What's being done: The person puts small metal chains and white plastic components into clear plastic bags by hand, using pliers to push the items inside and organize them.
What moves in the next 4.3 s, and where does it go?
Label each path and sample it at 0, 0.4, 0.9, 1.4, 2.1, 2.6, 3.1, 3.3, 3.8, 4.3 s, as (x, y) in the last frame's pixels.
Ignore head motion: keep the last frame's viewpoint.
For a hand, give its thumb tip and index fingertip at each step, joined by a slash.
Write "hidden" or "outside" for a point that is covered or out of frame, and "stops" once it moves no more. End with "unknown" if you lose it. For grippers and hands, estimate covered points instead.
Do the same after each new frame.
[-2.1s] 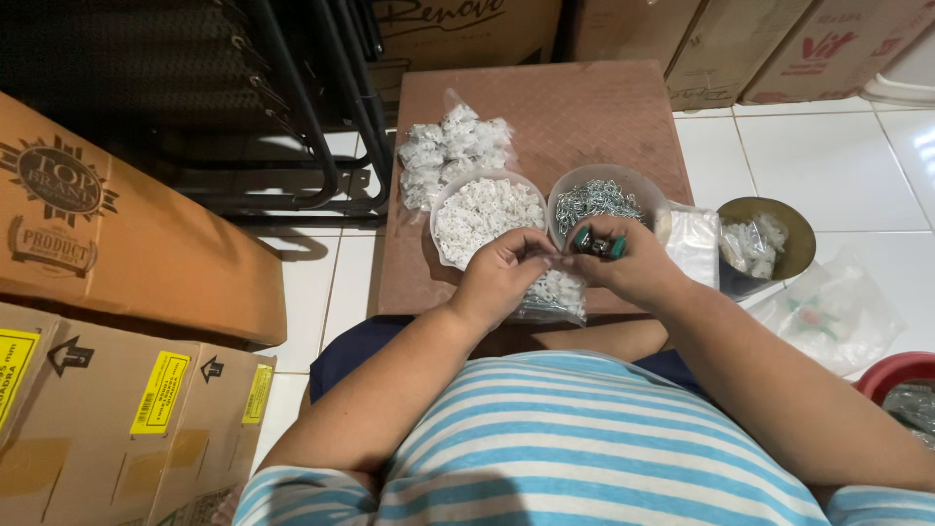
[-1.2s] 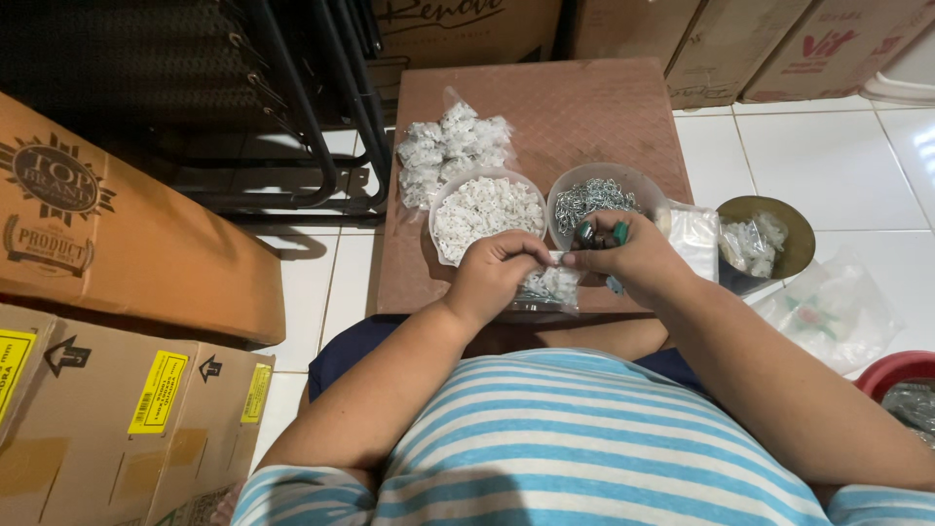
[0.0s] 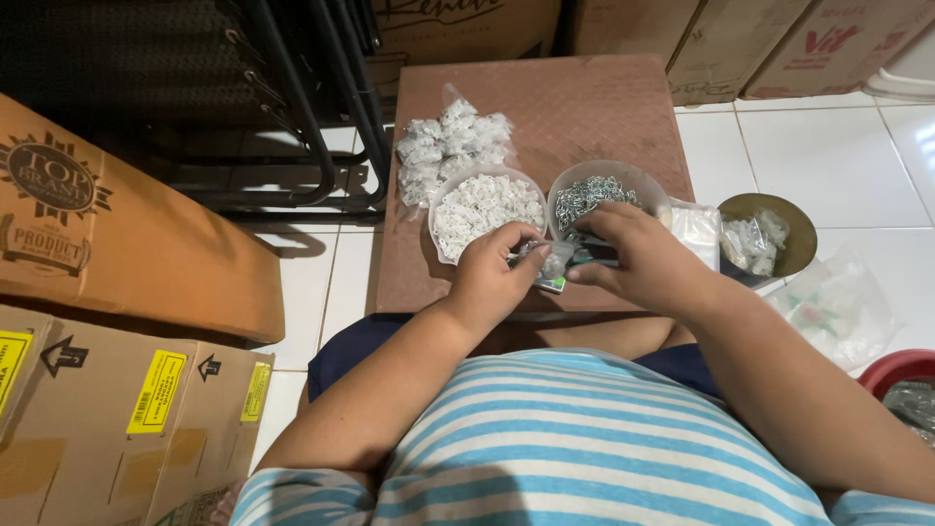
small green and metal stapler: (589, 254) (578, 261) (576, 258) (575, 260) (587, 256) (721, 183) (809, 230) (790, 224) (524, 133) (471, 134)
small clear bag of hooks and white parts: (549, 263) (546, 265) (541, 265) (540, 266) (551, 263) (675, 196) (760, 245) (746, 246) hidden hidden
left hand: (544, 249)/(543, 241) (554, 260)/(548, 248) (580, 293)/(565, 235) (581, 287)/(561, 240) (572, 287)/(568, 237) (546, 263)/(548, 257) (536, 252)/(538, 249) (532, 251)/(535, 246) (519, 251)/(521, 243) (507, 251)/(510, 240)
right hand: (567, 276)/(576, 226) (550, 294)/(560, 243) (553, 284)/(559, 242) (555, 277)/(558, 246) (561, 293)/(569, 247) (695, 200)/(699, 198) (793, 245)/(795, 244) (760, 223)/(778, 239) (512, 144)/(503, 113) (483, 141)/(463, 125)

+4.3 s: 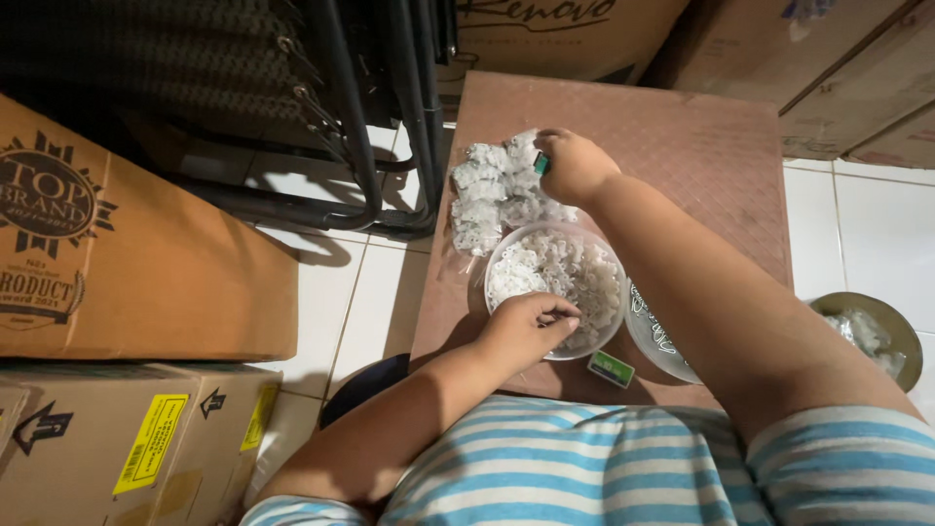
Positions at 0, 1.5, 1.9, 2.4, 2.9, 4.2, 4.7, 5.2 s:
small green and metal stapler: (542, 162) (757, 428) (770, 411) (789, 390) (768, 376) (718, 381) (737, 378) (751, 377)
small clear bag of hooks and white parts: (523, 150) (665, 440) (678, 431) (664, 427) (664, 415) (649, 410) (657, 435) (677, 441)
left hand: (572, 323)/(577, 310) (655, 389)/(667, 376) (658, 399)/(682, 393) (649, 368)/(674, 365) (655, 363)/(674, 359) (659, 366)/(662, 352) (677, 389)/(680, 382) (673, 397)/(694, 386)
right hand: (556, 175)/(534, 149) (727, 456)/(725, 409) (740, 425)/(766, 428) (706, 405)/(727, 349) (699, 390)/(718, 369) (677, 378)/(682, 364) (684, 369)/(687, 357) (697, 360)/(700, 362)

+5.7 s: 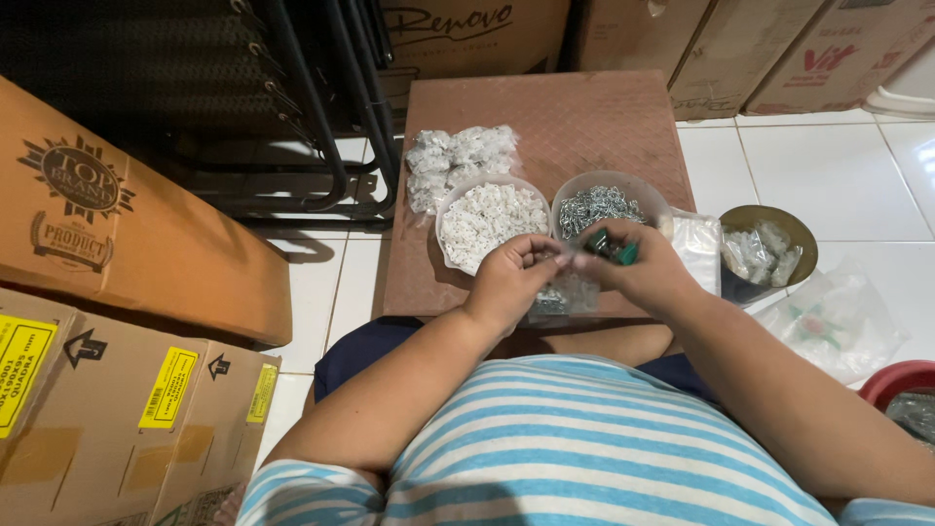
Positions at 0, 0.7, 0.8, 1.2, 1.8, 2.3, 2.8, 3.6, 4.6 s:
small clear bag of hooks and white parts: (565, 292) (559, 311) (561, 311) (560, 310) (562, 307) (568, 296) (557, 297) (561, 287) (559, 274)
left hand: (567, 258)/(567, 248) (559, 268)/(566, 266) (558, 269)/(567, 266) (551, 270)/(567, 263) (558, 267)/(571, 261) (569, 266)/(571, 258) (559, 262)/(560, 248) (563, 262)/(559, 262) (557, 257)/(551, 249)
right hand: (565, 264)/(569, 244) (571, 273)/(571, 266) (573, 272)/(572, 266) (564, 277)/(571, 262) (568, 265)/(576, 265) (573, 263)/(584, 249) (578, 270)/(578, 259) (575, 272)/(580, 258) (586, 299)/(588, 248)

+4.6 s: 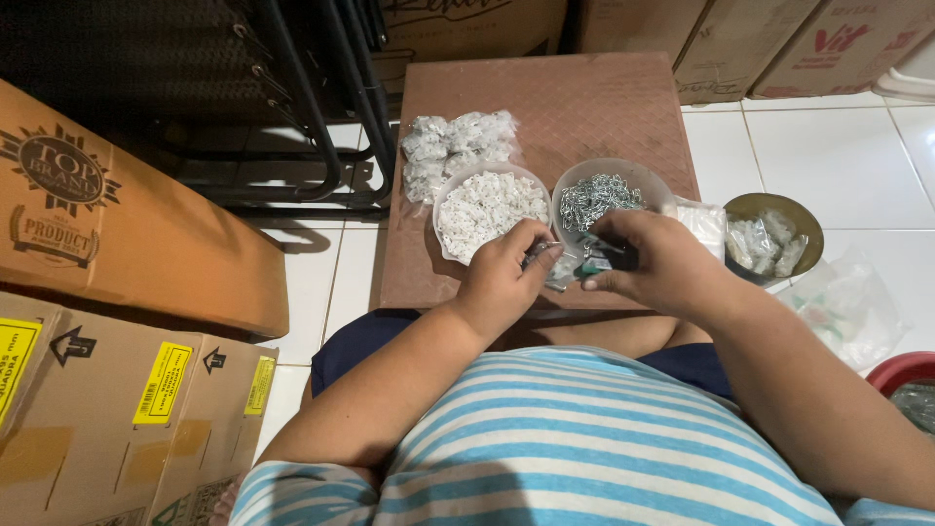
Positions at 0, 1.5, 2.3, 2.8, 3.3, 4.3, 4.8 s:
small green and metal stapler: (605, 254) (589, 264) (590, 249) (679, 197) (818, 223) (526, 148) (579, 122)
small clear bag of hooks and white parts: (560, 267) (550, 268) (552, 258) (629, 219) (754, 240) hidden hidden
small clear bag of hooks and white parts: (498, 127) (498, 127) (498, 127) (498, 127) (498, 127) (496, 126) (550, 140)
left hand: (558, 249)/(551, 241) (587, 291)/(571, 247) (581, 285)/(575, 234) (568, 272)/(561, 225) (542, 258)/(543, 238) (505, 246)/(508, 230) (516, 241)/(507, 200)
right hand: (587, 292)/(590, 239) (573, 282)/(570, 248) (570, 270)/(573, 236) (652, 218)/(660, 212) (780, 218)/(773, 233) (527, 160)/(516, 136) (578, 143)/(574, 125)

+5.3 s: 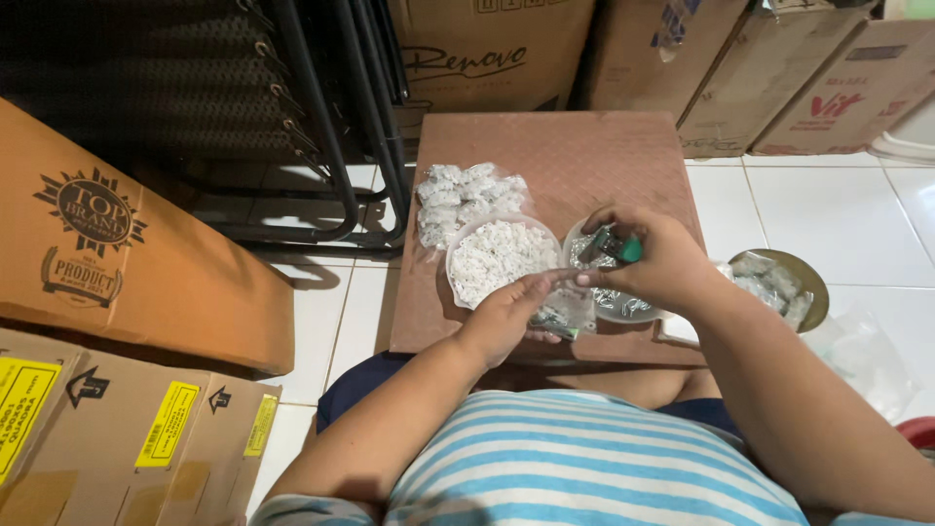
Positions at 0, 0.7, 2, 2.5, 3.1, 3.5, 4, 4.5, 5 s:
small green and metal stapler: (617, 247) (651, 276) (652, 276) (647, 275) (625, 297) (624, 301) (628, 291) (642, 289) (644, 285)
small clear bag of hooks and white parts: (565, 305) (590, 326) (589, 324) (589, 326) (580, 332) (585, 342) (589, 349) (592, 353) (596, 354)
left hand: (544, 278)/(564, 272) (564, 286)/(589, 265) (557, 282)/(580, 260) (573, 283)/(584, 266) (564, 283)/(577, 278) (591, 306)/(591, 289) (593, 306)/(595, 291) (595, 306)/(597, 302) (588, 305)/(596, 280)
right hand: (577, 282)/(581, 231) (608, 300)/(617, 267) (607, 287)/(617, 263) (602, 277)/(612, 263) (587, 304)/(591, 289) (596, 306)/(592, 285) (589, 306)/(595, 283) (592, 306)/(607, 287) (603, 289)/(610, 286)

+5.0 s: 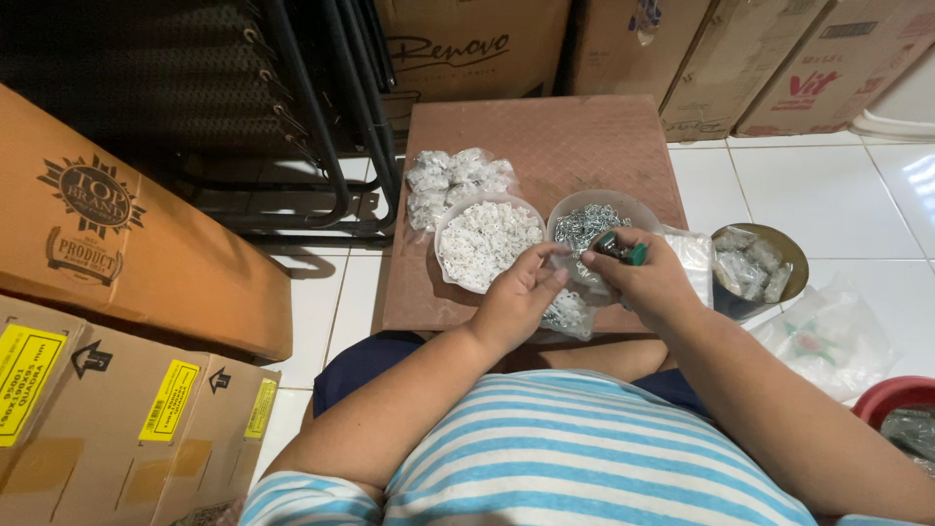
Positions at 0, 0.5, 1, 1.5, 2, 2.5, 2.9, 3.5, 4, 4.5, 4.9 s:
small green and metal stapler: (621, 251) (614, 254) (606, 267) (602, 273) (602, 268) (605, 271) (604, 274) (604, 275) (602, 275) (583, 288) (582, 283)
small clear bag of hooks and white parts: (570, 308) (572, 308) (559, 321) (553, 322) (560, 313) (555, 313) (553, 312) (556, 302) (554, 298) (554, 299) (545, 287)
left hand: (567, 270)/(574, 246) (574, 282)/(558, 268) (561, 284)/(563, 268) (556, 282)/(562, 278) (565, 281)/(567, 268) (550, 279)/(559, 270) (544, 274)/(555, 275) (553, 271)/(558, 272) (550, 271)/(550, 268) (563, 280)/(556, 268) (583, 301)/(565, 262)
right hand: (583, 257)/(590, 255) (570, 258)/(578, 257) (568, 284)/(570, 268) (570, 290)/(567, 276) (570, 284)/(572, 264) (575, 292)/(576, 280) (573, 297)/(573, 286) (584, 293)/(584, 283) (590, 292)/(591, 256) (564, 315)/(569, 272) (566, 309)/(568, 273)

